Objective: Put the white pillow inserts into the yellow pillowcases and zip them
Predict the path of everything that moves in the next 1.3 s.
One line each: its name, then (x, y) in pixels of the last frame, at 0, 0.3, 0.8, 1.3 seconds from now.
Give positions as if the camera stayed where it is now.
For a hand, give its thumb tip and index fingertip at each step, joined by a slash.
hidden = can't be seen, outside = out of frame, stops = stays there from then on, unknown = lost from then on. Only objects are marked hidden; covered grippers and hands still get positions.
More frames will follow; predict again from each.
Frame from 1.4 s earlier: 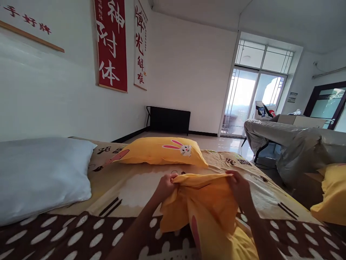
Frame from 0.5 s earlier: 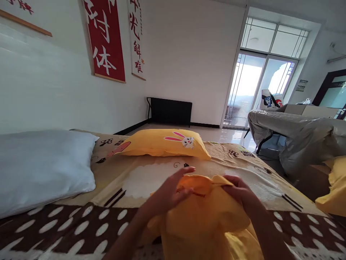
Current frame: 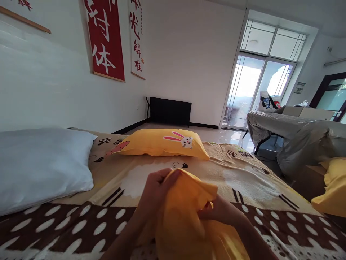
empty yellow pillowcase: (189, 217) (184, 216) (191, 212) (188, 234)
left hand: (180, 171)/(171, 187) (173, 166)/(168, 179) (164, 164)/(164, 165) (190, 206)/(204, 196)
right hand: (197, 219)/(198, 212) (185, 241)/(182, 222) (209, 183)/(209, 187) (205, 215)/(197, 209)

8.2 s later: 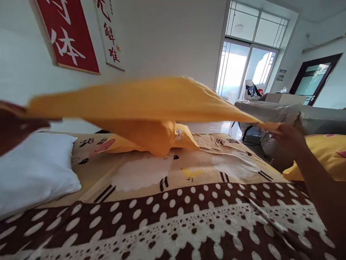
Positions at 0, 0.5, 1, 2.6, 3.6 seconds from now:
empty yellow pillowcase: (154, 108) (170, 214) hidden (168, 210) (173, 209)

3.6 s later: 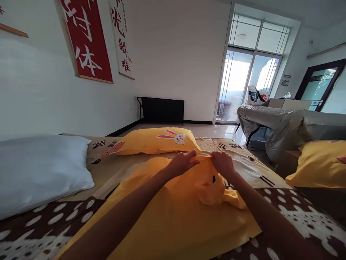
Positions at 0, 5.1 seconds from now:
empty yellow pillowcase: (176, 209) (192, 204)
left hand: (197, 161)/(194, 160) (167, 190)/(165, 193)
right hand: (214, 157)/(211, 159) (225, 180)/(222, 182)

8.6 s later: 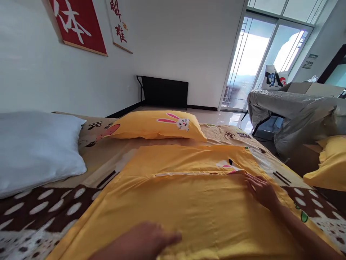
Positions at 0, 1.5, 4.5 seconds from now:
left hand: (176, 231)/(181, 224) (154, 157)/(154, 152) (104, 222)/(122, 194)
right hand: (244, 181)/(240, 176) (243, 167)/(243, 161) (283, 203)/(278, 190)

